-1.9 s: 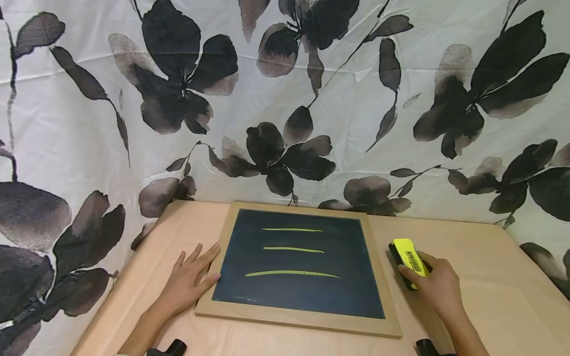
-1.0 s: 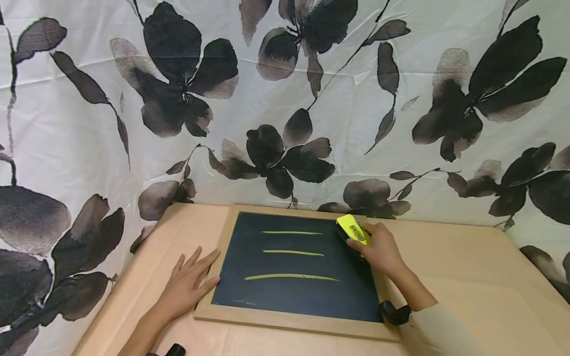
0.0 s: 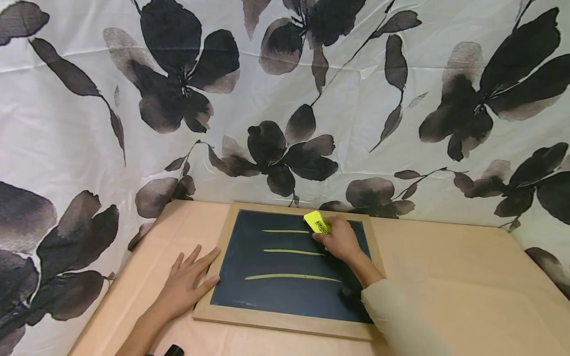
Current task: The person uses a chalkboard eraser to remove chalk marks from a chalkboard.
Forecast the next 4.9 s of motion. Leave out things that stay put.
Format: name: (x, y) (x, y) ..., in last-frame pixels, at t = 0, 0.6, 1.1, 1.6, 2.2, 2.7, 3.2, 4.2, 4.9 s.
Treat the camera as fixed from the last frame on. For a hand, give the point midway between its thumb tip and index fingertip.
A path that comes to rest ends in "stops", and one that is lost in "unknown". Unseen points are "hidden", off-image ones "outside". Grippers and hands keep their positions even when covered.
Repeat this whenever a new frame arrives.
yellow chalkboard eraser: (319, 225) (288, 223) (268, 223) (274, 229) (329, 231) (345, 232) (320, 228) (265, 227) (339, 238)
right hand: (326, 228) (295, 225) (274, 227) (281, 231) (336, 233) (351, 233) (326, 229) (271, 229) (344, 237)

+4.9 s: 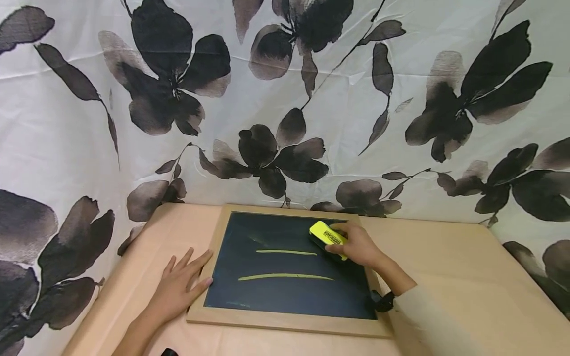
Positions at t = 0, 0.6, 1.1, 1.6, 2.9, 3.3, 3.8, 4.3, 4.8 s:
yellow chalkboard eraser: (329, 239) (335, 248) (323, 245) (291, 241) (280, 246) (332, 245) (336, 246) (303, 243) (263, 238)
right hand: (334, 238) (342, 248) (327, 246) (295, 242) (286, 247) (337, 246) (340, 247) (308, 243) (269, 238)

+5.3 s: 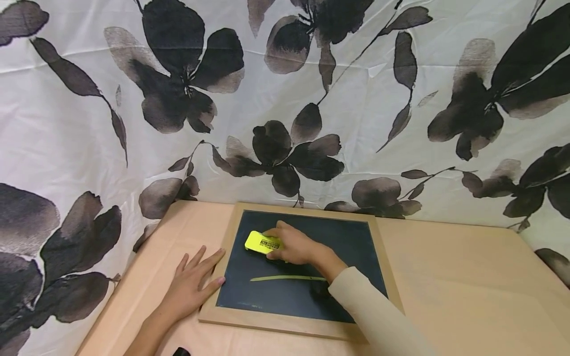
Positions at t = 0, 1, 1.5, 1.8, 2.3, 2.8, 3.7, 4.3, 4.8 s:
yellow chalkboard eraser: (265, 244) (318, 255) (361, 272) (360, 274) (344, 271) (310, 267) (248, 267) (294, 268) (361, 271)
right hand: (271, 247) (324, 258) (366, 271) (364, 270) (349, 268) (315, 264) (252, 264) (299, 265) (365, 269)

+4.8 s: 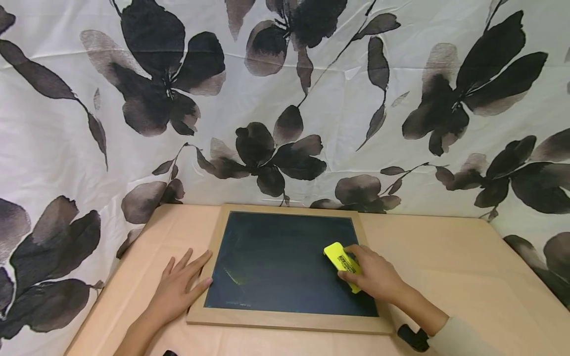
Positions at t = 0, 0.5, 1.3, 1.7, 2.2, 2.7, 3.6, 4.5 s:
yellow chalkboard eraser: (345, 265) (348, 265) (277, 255) (245, 258) (233, 272) (230, 288) (257, 279) (390, 256)
right hand: (348, 263) (351, 262) (280, 253) (250, 256) (237, 276) (236, 291) (260, 280) (397, 250)

